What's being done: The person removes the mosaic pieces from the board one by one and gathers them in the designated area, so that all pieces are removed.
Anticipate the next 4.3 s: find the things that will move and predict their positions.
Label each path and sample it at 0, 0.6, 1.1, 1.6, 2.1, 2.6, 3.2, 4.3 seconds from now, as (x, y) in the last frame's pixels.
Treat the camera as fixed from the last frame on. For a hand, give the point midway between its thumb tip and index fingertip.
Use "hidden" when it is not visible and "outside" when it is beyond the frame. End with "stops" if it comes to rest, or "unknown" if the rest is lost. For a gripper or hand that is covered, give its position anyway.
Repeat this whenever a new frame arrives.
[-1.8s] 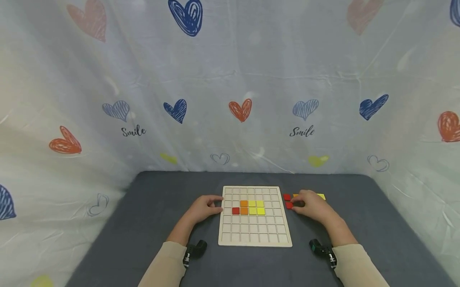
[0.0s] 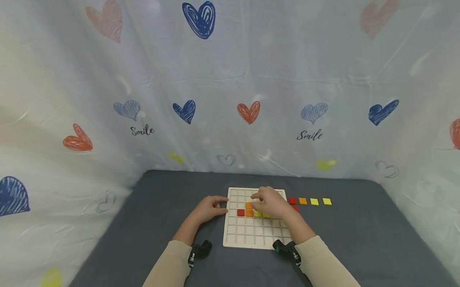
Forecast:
orange square tile: (249, 206) (249, 205) (250, 204) (261, 193) (280, 186) (297, 187) (308, 203) (306, 209)
right hand: (249, 203) (250, 207) (250, 204) (263, 195) (282, 188) (298, 188) (310, 205) (302, 196)

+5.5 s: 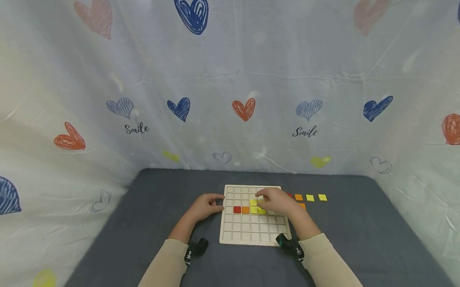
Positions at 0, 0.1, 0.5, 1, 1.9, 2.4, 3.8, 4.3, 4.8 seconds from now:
yellow square tile: (254, 203) (254, 203) (253, 202) (252, 202) (264, 186) (288, 182) (313, 205) stops
right hand: (254, 201) (253, 202) (253, 203) (252, 201) (265, 187) (289, 183) (316, 206) (312, 189) (288, 186)

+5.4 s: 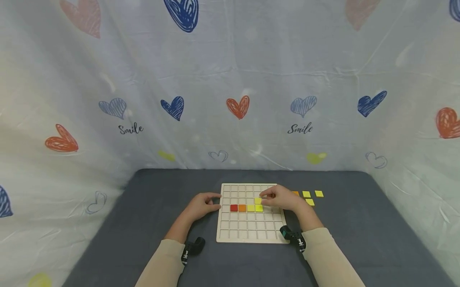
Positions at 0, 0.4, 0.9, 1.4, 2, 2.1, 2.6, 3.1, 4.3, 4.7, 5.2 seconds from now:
yellow square tile: (258, 201) (258, 201) (257, 200) (266, 197) (294, 187) (300, 187) (320, 191) (324, 201) stops
right hand: (258, 200) (258, 201) (258, 200) (267, 197) (296, 188) (301, 187) (322, 193) (326, 201) (298, 184) (274, 187) (252, 195)

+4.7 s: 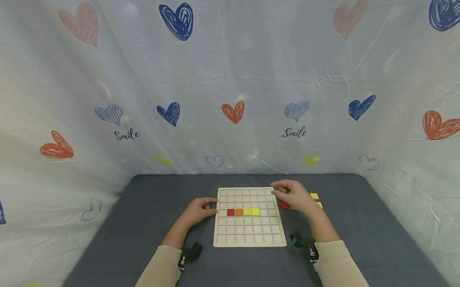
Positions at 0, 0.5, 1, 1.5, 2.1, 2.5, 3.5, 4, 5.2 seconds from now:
red square tile: (231, 212) (231, 212) (231, 212) (230, 212) (230, 212) (235, 205) (274, 183) (285, 195) (285, 215)
right hand: (270, 190) (249, 199) (235, 207) (231, 214) (230, 212) (235, 206) (274, 185) (287, 196) (286, 211)

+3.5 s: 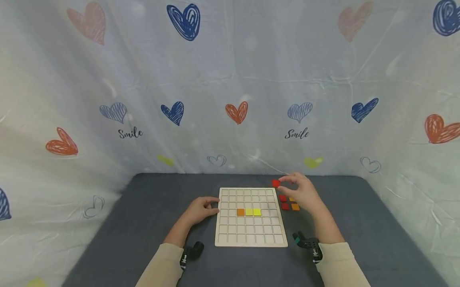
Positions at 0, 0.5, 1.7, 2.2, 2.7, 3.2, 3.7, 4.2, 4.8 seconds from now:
red square tile: (276, 183) (287, 195) (287, 215) stops
orange square tile: (241, 212) (241, 212) (241, 212) (241, 212) (241, 212) (241, 212) (240, 212) (240, 211) (250, 196)
right hand: (277, 186) (289, 196) (288, 211) (280, 191) (257, 192) (243, 203) (241, 213) (240, 211) (250, 198)

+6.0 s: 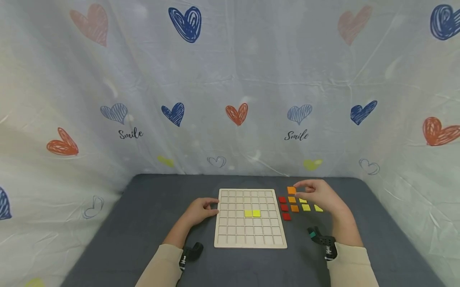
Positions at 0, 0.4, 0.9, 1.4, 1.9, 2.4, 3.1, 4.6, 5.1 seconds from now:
orange square tile: (291, 190) (299, 205) (298, 216) stops
yellow square tile: (248, 214) (248, 214) (248, 214) (248, 214) (248, 214) (248, 214) (248, 214) (251, 201) (270, 189)
right hand: (292, 191) (299, 206) (300, 216) (300, 215) (292, 199) (275, 196) (251, 208) (252, 202) (271, 190)

